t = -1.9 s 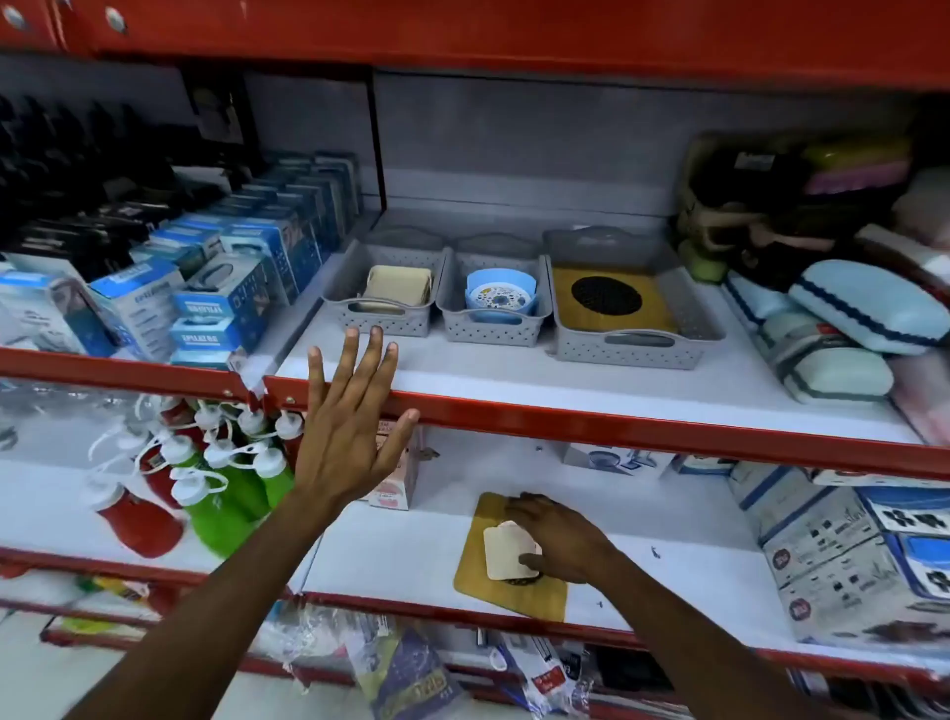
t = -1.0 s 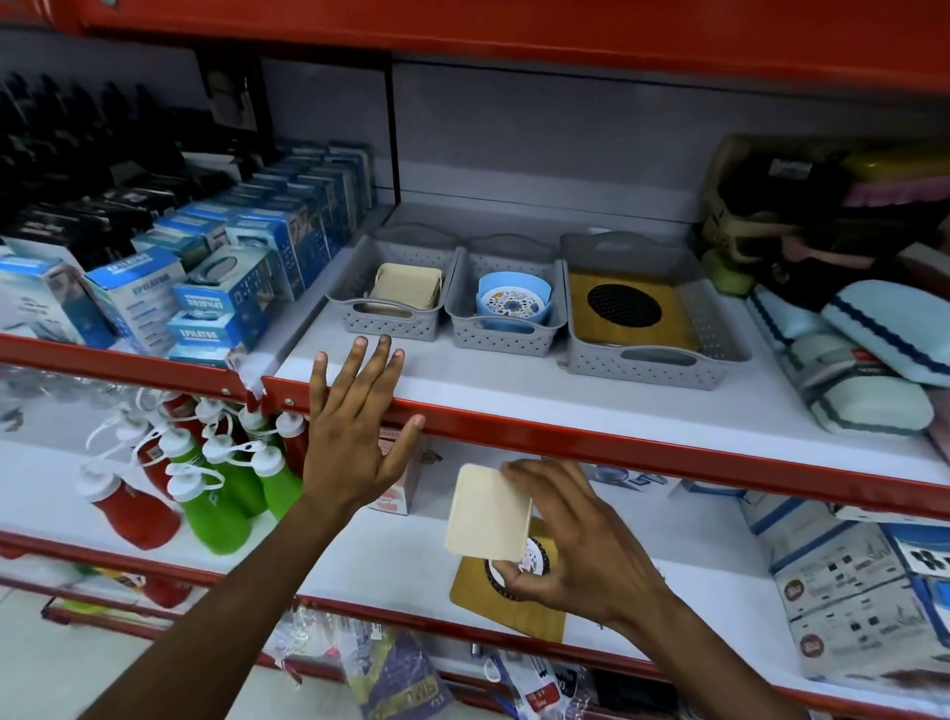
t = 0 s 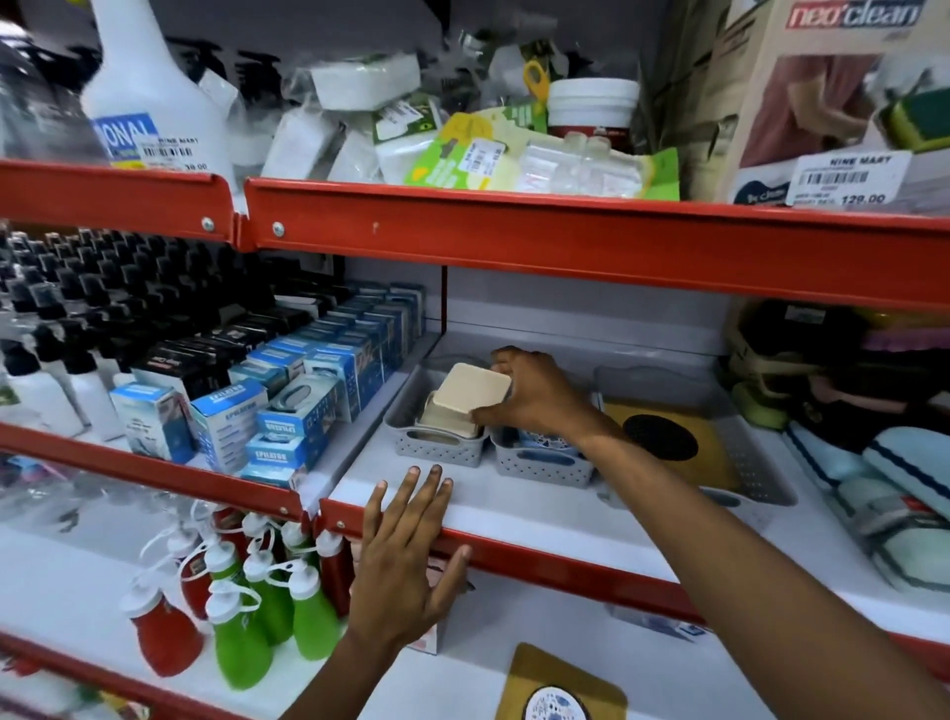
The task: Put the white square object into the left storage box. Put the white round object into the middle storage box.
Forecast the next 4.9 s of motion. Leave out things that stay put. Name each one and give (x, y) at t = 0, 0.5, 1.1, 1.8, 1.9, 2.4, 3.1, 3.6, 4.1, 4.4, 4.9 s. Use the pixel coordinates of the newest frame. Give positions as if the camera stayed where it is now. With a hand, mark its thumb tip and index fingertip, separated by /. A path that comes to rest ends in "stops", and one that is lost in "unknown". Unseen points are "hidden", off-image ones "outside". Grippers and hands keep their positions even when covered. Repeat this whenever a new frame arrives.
white square coaster: (471, 390) (450, 413) stops
white round floral coaster: (554, 707) (554, 707) (554, 707) outside outside (554, 699) (560, 527) (551, 419) (549, 432) stops
left hand: (467, 543)/(452, 481) (464, 546)/(452, 480) (461, 545)/(448, 482) (459, 539)/(446, 481) (459, 538)/(446, 482) (460, 538)/(446, 483) (459, 541)/(448, 486) (460, 542)/(451, 489) (462, 541)/(450, 490) (475, 559)/(449, 486) outside/(502, 687)
right hand: (472, 423)/(491, 367) (458, 427)/(467, 375) (516, 548)/(542, 452) outside/(560, 670) outside/(556, 674) outside/(556, 649) (536, 574)/(582, 482) (533, 439)/(575, 395) (548, 430)/(592, 374) (573, 529)/(606, 442) outside/(605, 716)

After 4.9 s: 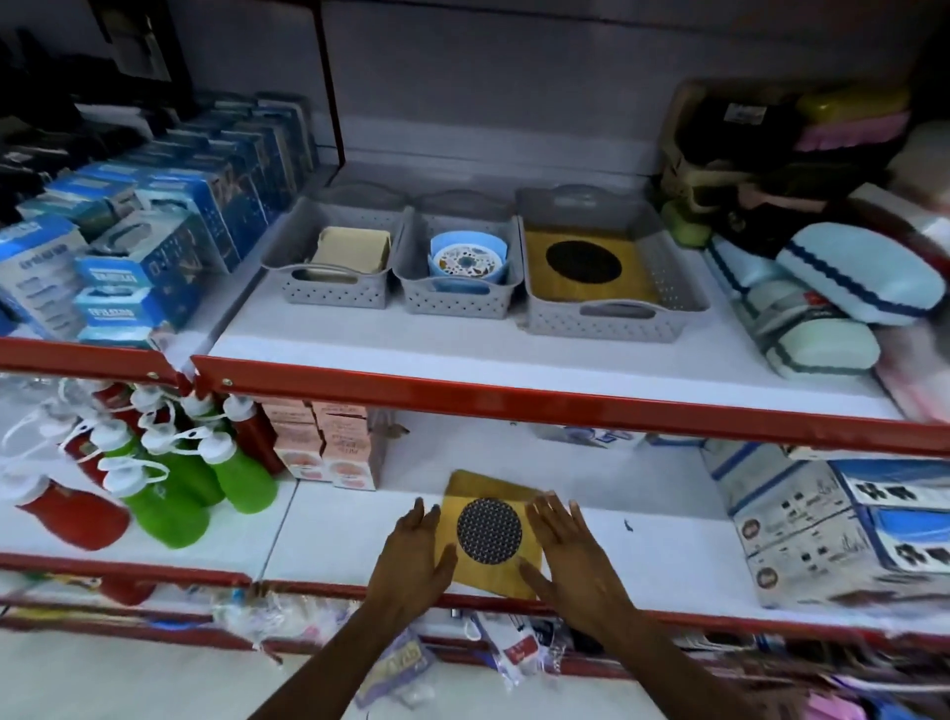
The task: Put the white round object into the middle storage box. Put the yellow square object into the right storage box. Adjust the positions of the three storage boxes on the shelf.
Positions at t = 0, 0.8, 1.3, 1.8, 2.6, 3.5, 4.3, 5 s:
yellow square trivet with black mesh center: (490, 531) (484, 524) (510, 368) (582, 258) (599, 243) (566, 255) (587, 256) (587, 256)
left hand: (455, 541)/(434, 505) (421, 551)/(419, 526) (410, 400)/(405, 366) (484, 275)/(487, 258) (575, 271)/(573, 253) (478, 218)/(497, 224) (427, 271)/(443, 258) (302, 245)/(328, 254)
right hand: (513, 551)/(526, 511) (545, 540)/(549, 517) (601, 387)/(626, 353) (622, 318)/(632, 266) (626, 257)/(627, 261) (585, 255)/(569, 264) (497, 247)/(502, 275) (367, 235)/(390, 275)

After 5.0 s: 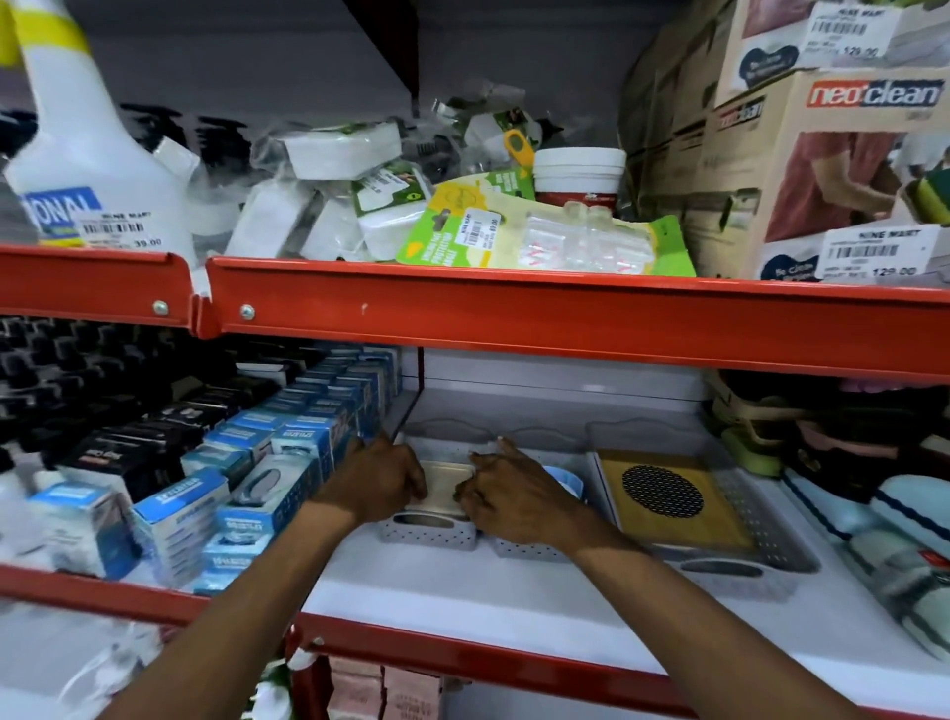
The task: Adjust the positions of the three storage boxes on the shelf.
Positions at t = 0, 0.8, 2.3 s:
small gray storage basket with square coasters: (436, 493) (435, 490) (419, 559)
small gray storage basket with blue coaster holder: (546, 497) (539, 496) (559, 580)
large gray storage basket: (690, 505) (690, 505) (702, 522)
left hand: (405, 489)/(426, 496) (437, 526)/(463, 515) (458, 631)/(467, 608)
right hand: (471, 488)/(482, 517) (533, 533)/(518, 515) (676, 582)/(646, 544)

